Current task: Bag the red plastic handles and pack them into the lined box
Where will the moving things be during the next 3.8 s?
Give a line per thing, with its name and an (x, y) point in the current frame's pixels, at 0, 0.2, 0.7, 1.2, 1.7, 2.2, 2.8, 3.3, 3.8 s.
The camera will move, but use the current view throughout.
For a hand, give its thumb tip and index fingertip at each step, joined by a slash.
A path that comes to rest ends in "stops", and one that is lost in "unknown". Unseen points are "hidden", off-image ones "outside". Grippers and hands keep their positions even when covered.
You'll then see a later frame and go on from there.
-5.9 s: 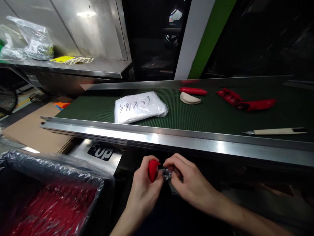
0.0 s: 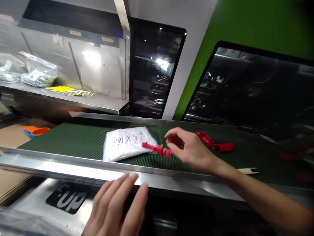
red plastic handle: (157, 149) (128, 172) (128, 173) (131, 179) (136, 224) outside outside outside outside
left hand: (138, 195)/(139, 177) (158, 169)/(155, 168) (153, 177)/(156, 166) (139, 194)/(148, 187) (121, 223)/(114, 219) outside outside/(113, 234) outside/(109, 231) outside/(110, 235)
right hand: (167, 144)/(164, 138) (164, 152)/(158, 149) (164, 151)/(158, 150) (165, 173)/(155, 171) outside/(148, 220) outside/(161, 219) (163, 226)/(153, 225) (160, 230)/(150, 227) (161, 227)/(151, 228)

